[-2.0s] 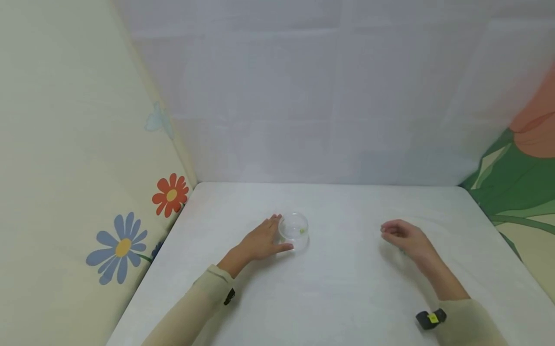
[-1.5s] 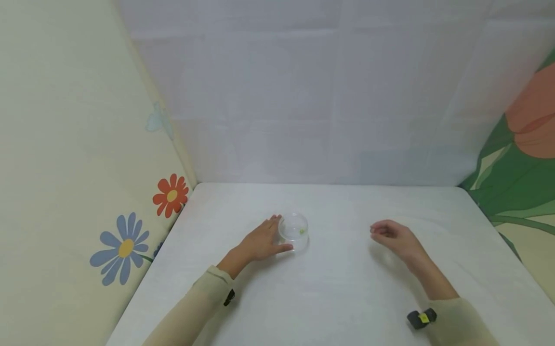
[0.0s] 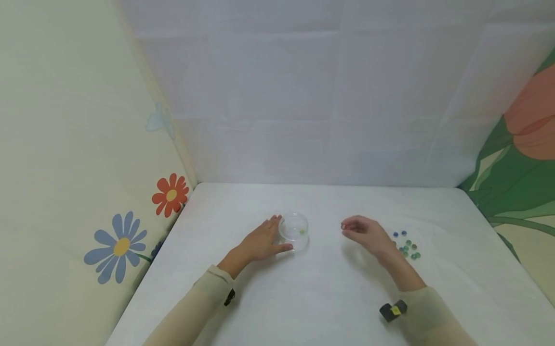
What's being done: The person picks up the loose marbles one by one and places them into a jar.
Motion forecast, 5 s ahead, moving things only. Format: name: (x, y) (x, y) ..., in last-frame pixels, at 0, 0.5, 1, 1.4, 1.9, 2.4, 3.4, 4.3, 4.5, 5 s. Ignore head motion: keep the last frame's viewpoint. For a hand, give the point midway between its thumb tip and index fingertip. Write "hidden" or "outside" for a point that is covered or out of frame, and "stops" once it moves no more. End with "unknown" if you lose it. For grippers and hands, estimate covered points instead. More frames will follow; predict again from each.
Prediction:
red-centered glass marble: (343, 227) (334, 226) (325, 226) (317, 225) (309, 224) (303, 223) hidden (299, 249) stops
right hand: (333, 228) (325, 227) (316, 227) (307, 226) (299, 226) (294, 226) (298, 223) (328, 231) (339, 231) unknown

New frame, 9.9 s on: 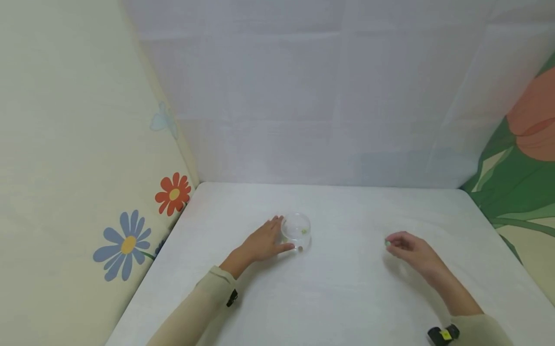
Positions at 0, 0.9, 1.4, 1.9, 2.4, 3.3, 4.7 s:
green glass marble: (388, 243) (370, 238) (359, 235) (341, 232) (326, 229) (308, 224) (297, 229)
right hand: (376, 243) (358, 238) (348, 235) (331, 233) (316, 230) (298, 226) (334, 223)

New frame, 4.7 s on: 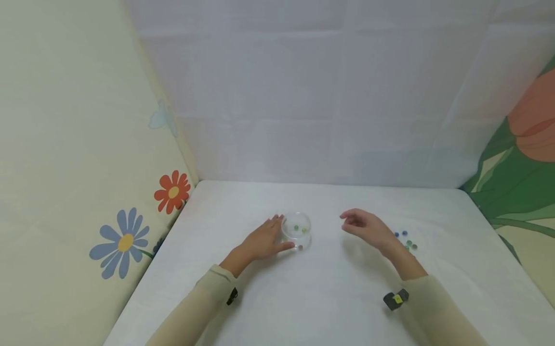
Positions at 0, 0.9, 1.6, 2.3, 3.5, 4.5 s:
blue glass marble: (405, 234) (405, 234) (405, 234) (405, 234) (407, 233) (396, 226)
right hand: (333, 222) (381, 225) (397, 230) (397, 232) (398, 231) (385, 224)

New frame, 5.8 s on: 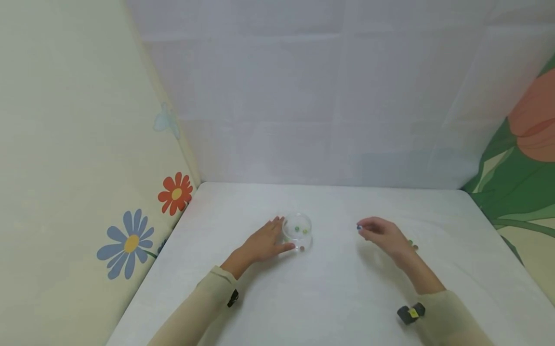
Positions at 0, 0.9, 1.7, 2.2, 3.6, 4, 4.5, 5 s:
blue glass marble: (359, 227) (337, 225) (324, 224) (313, 223) (291, 230) stops
right hand: (349, 227) (327, 226) (314, 226) (303, 225) (331, 222) (351, 223) (368, 227) (384, 232)

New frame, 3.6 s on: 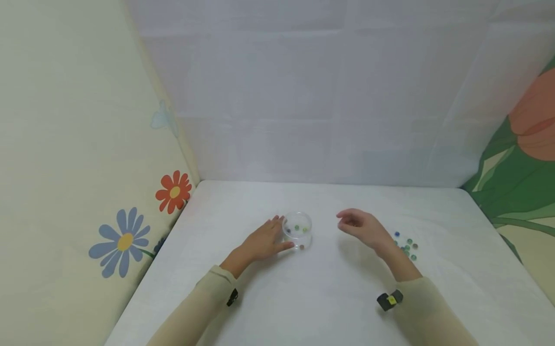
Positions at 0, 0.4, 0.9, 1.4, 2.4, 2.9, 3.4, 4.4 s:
reddish-brown glass marble: (415, 246) (415, 246) (415, 246) (415, 246) (415, 246) (415, 246) (414, 240) (392, 232)
right hand: (329, 221) (348, 222) (366, 227) (382, 231) (403, 238) (402, 241) (404, 240) (381, 234)

